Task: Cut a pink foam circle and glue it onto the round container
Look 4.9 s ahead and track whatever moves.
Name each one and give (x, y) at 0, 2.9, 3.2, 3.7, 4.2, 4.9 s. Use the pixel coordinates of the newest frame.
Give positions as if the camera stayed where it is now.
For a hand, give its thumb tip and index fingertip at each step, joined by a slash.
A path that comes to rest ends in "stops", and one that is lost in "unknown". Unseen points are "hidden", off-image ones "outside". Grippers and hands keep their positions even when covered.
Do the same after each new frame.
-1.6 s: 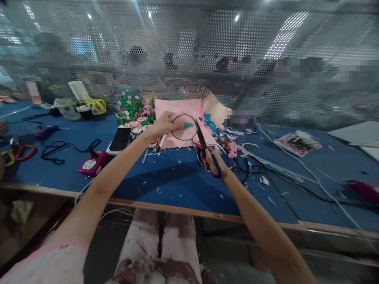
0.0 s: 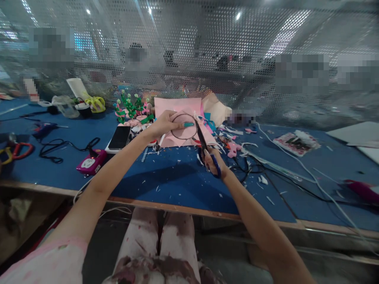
pink foam circle with dark rim: (184, 126) (187, 132) (187, 133) (187, 134) (180, 142) (180, 143)
left hand: (189, 127)/(182, 124) (191, 133)/(191, 129) (191, 133)/(190, 129) (192, 137)/(190, 129) (184, 143)/(183, 135) (183, 142)/(180, 135)
right hand: (202, 153)/(201, 156) (206, 152)/(201, 157) (206, 153)/(201, 157) (198, 148)/(200, 149) (198, 151)/(202, 146) (201, 143)/(208, 154)

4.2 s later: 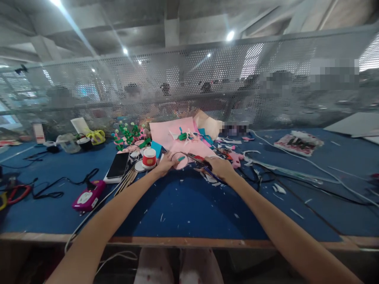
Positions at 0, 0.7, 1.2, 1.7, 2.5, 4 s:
large blue-handled scissors: (205, 161) (207, 161) (207, 158) (212, 154) (209, 164) (208, 167)
left hand: (183, 162)/(181, 154) (182, 161)/(178, 154) (182, 162)/(176, 155) (181, 160)/(175, 159) (180, 159)/(175, 160) (182, 161)/(179, 159)
right hand: (200, 168)/(203, 162) (200, 159)/(210, 169) (207, 148)/(207, 164) (214, 148)/(213, 167) (204, 169)/(210, 167) (199, 169)/(212, 172)

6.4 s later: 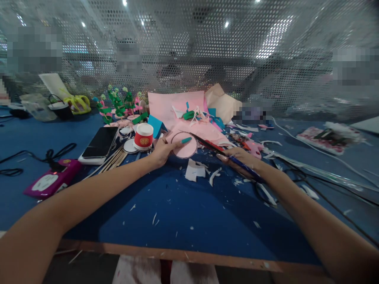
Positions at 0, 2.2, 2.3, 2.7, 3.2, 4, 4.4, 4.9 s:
pink foam circle with dark rim: (184, 144) (182, 143) (182, 143) (177, 137) (181, 140) (184, 145) stops
left hand: (188, 143)/(182, 137) (186, 139)/(182, 137) (187, 139)/(183, 136) (182, 134)/(176, 135) (185, 135)/(180, 136) (188, 141)/(185, 139) stops
right hand: (212, 156)/(229, 163) (216, 159)/(217, 164) (218, 152)/(217, 160) (215, 154)/(225, 165) (216, 157)/(230, 168) (216, 158)/(224, 167) (213, 159)/(226, 166) (212, 159)/(229, 164)

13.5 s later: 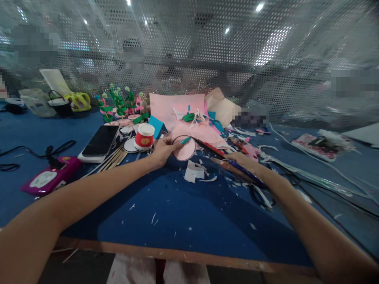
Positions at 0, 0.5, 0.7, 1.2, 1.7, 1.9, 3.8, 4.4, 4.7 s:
pink foam circle with dark rim: (184, 148) (184, 129) (183, 127) (175, 105) (178, 109) (180, 111) (182, 115) stops
large blue-handled scissors: (221, 157) (218, 155) (212, 158) (202, 145) (203, 148) (204, 148) (207, 150) stops
left hand: (187, 143)/(183, 141) (183, 137)/(178, 134) (187, 131)/(183, 127) (186, 109)/(174, 112) (191, 112)/(179, 115) (194, 116)/(183, 118) (197, 120)/(184, 122) stops

